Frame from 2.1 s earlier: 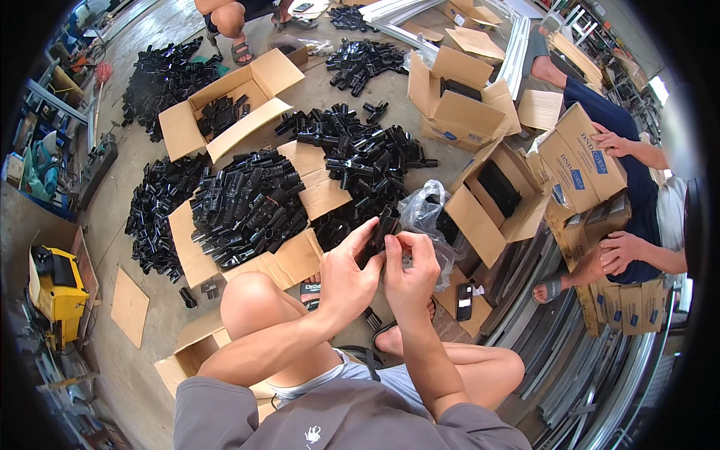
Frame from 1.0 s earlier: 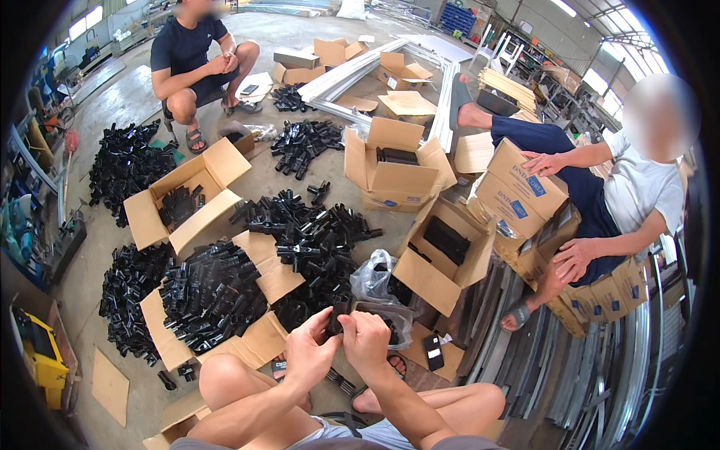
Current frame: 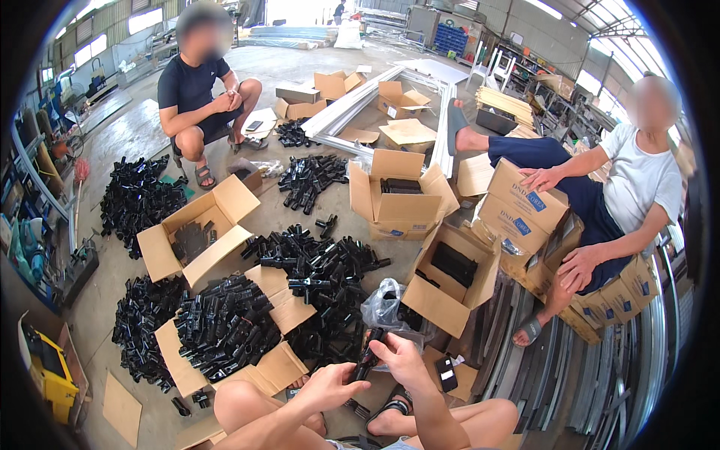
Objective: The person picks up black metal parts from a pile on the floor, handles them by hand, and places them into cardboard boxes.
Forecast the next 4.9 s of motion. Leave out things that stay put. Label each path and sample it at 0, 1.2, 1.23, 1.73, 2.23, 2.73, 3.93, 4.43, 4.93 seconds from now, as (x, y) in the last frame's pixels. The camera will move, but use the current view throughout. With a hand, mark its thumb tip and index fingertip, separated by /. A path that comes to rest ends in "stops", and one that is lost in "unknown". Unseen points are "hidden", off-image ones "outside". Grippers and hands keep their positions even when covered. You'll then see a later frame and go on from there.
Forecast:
black metal pipe joint: (368, 354) (361, 345) (367, 348) (358, 344) (350, 346) (349, 337) (333, 338) stops
left hand: (368, 386)/(361, 377) (350, 373)/(347, 350) (349, 373)/(347, 348) (331, 363)/(333, 345) (327, 359)/(328, 344) (331, 355)/(330, 336) (329, 351)/(328, 335) (334, 353)/(334, 336) (335, 354)/(336, 336)
right hand: (372, 342)/(367, 340) (381, 353)/(382, 353) (383, 354)/(384, 354) (403, 354)/(402, 353) (404, 316)/(409, 314) (419, 303)/(423, 303) (345, 337)/(342, 333) (342, 344)/(338, 337) (343, 345)/(342, 340)

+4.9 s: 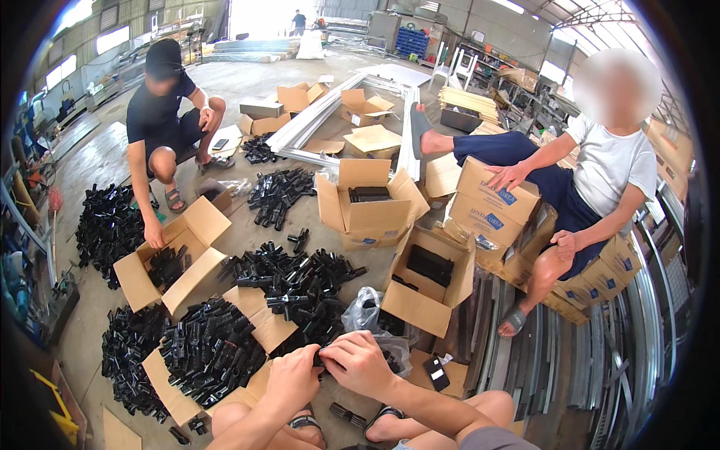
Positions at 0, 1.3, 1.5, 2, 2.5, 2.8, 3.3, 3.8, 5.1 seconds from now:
black metal pipe joint: (318, 359) (297, 298) (298, 299) (304, 298) (311, 305) (317, 305) (334, 303) (327, 316) (335, 314)
left hand: (320, 369)/(319, 351) (298, 327)/(309, 313) (298, 329)/(309, 315) (308, 331)/(315, 315) (320, 341)/(312, 311) (324, 343)/(308, 309) (330, 346)/(314, 312) (334, 350)/(320, 319) (337, 351)/(327, 322)
right hand: (327, 360)/(325, 355) (374, 368)/(376, 365) (373, 366)/(379, 363) (365, 329)/(363, 324) (328, 328)/(328, 320) (328, 322)/(331, 323) (332, 328)/(336, 325) (337, 335)/(341, 332) (347, 328)/(347, 341)

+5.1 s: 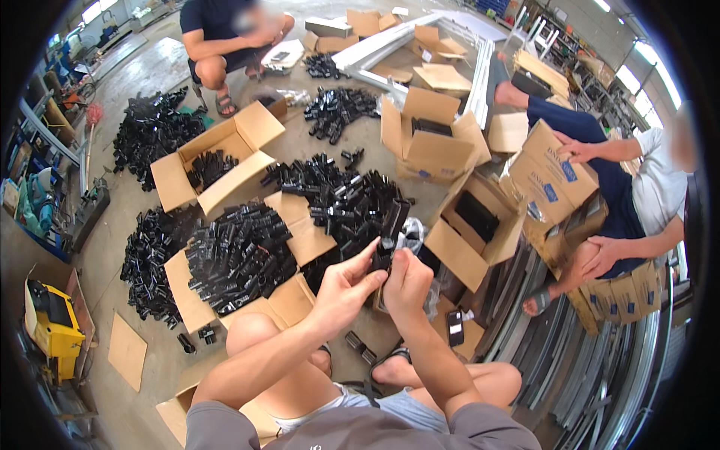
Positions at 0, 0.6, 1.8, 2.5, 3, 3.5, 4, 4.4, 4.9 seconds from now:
black metal pipe joint: (389, 234) (266, 194) (163, 341) (208, 248) (215, 228) (215, 228) hidden hidden hidden
left hand: (386, 273)/(381, 240) (271, 237)/(277, 216) (175, 343)/(171, 342) (224, 253)/(216, 254) (216, 235)/(202, 226) (218, 233)/(210, 232) (207, 216)/(201, 216) (237, 230)/(233, 217) (366, 293)/(370, 262)
right hand: (402, 251)/(396, 266) (405, 289)/(397, 310) (362, 343)/(369, 340) (368, 345)/(373, 342) (364, 346)/(368, 341) (365, 347)/(370, 343) (365, 345)/(368, 341) (371, 342)/(375, 340) (366, 338)/(370, 334)

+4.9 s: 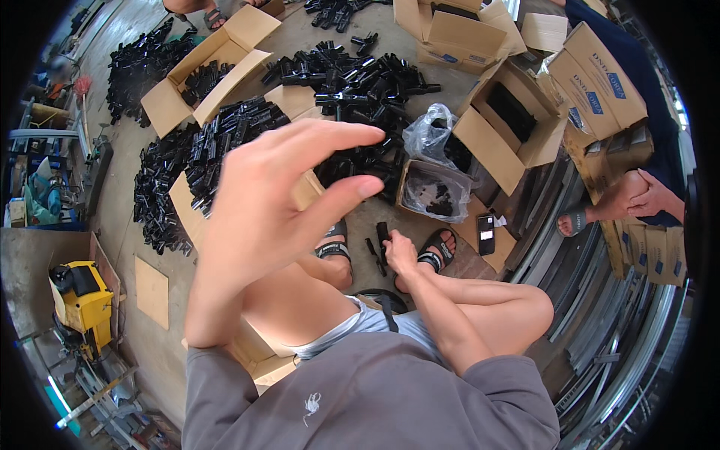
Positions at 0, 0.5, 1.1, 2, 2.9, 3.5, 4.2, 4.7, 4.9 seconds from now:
black metal pipe joint: (377, 251) (361, 260) (364, 257) (355, 255) (396, 178) (412, 181) (422, 187) (423, 197) (420, 194)
left hand: (366, 184)/(367, 137) (383, 180)/(386, 155) (384, 182)/(387, 155) (375, 200)/(372, 168) (394, 181)/(396, 175) (399, 204)/(391, 181) (408, 222)/(409, 196) (411, 237)/(412, 194) (412, 238)/(420, 167)
right hand: (388, 241)/(392, 237) (363, 268)/(374, 256) (371, 263)/(374, 256) (359, 265)/(367, 256) (390, 181)/(388, 171) (421, 174)/(415, 170) (425, 186)/(425, 175) stops

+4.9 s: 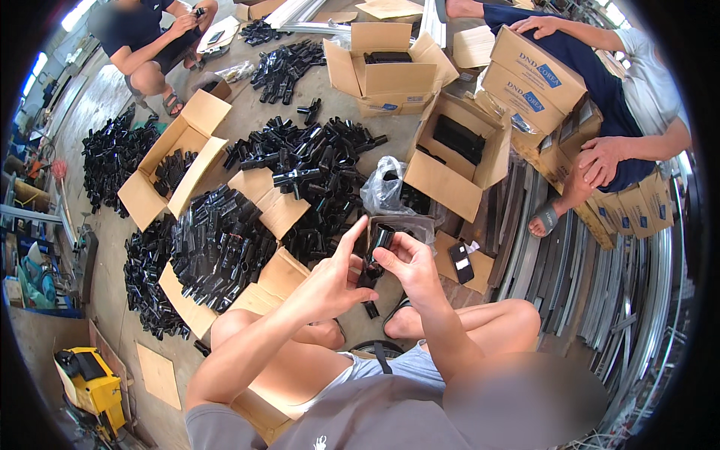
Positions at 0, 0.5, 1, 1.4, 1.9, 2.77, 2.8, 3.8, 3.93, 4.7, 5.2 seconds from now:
black metal pipe joint: (375, 255) (368, 254) (340, 240) (357, 236) (340, 236) (337, 252) (337, 252) (348, 242) (343, 240) (347, 248) (344, 251)
left hand: (376, 294)/(370, 232) (376, 289)/(364, 218) (345, 276)/(337, 206) (344, 273)/(350, 209) (327, 264)/(329, 204) (325, 275)/(321, 226) (326, 274)/(321, 225) (345, 282)/(332, 214) (347, 280)/(332, 209) (349, 286)/(335, 216) (346, 287)/(335, 218)
right hand: (376, 251)/(375, 240) (385, 236)/(379, 232) (416, 212)/(419, 214) (414, 197)/(419, 186) (411, 200)/(414, 197) (345, 249)/(338, 244) (346, 250)/(339, 245) (363, 238)/(358, 213) (353, 245)/(351, 214) (354, 260)/(351, 226) (349, 259)/(346, 226)

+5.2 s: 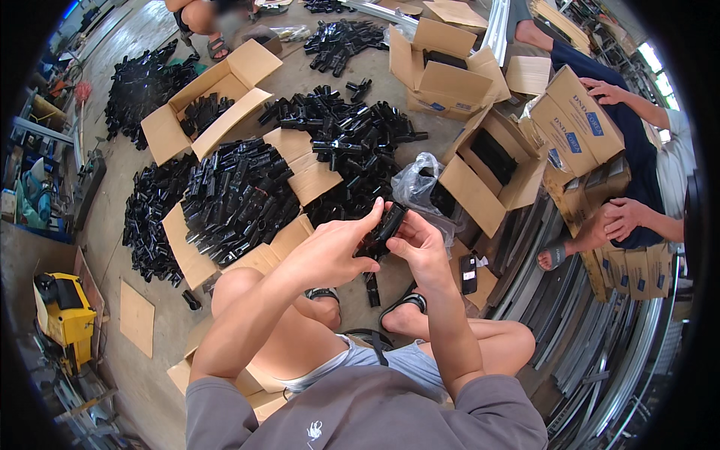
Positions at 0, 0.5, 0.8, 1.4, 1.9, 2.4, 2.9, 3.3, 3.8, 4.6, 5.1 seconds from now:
black metal pipe joint: (384, 232) (389, 229) (382, 227) (377, 215) (378, 218) (383, 216) (378, 214) (379, 214) (378, 213) (380, 214) (385, 217)
left hand: (376, 269)/(382, 196) (388, 267)/(383, 197) (392, 259)/(397, 207) (389, 240)/(392, 192) (388, 244)/(389, 189) (391, 246)/(394, 194) (388, 242)/(386, 181) (386, 247)/(373, 171) (384, 246)/(372, 168) (384, 249)/(375, 170) (386, 253)/(382, 174)
right hand: (387, 241)/(389, 207) (390, 236)/(397, 205) (420, 213)/(417, 215) (423, 246)/(423, 244) (421, 246)/(424, 242) (416, 214)/(414, 205) (394, 208)/(397, 196) (394, 199)/(397, 199) (392, 206)/(397, 196) (398, 205)/(397, 206) (408, 209)/(402, 217)

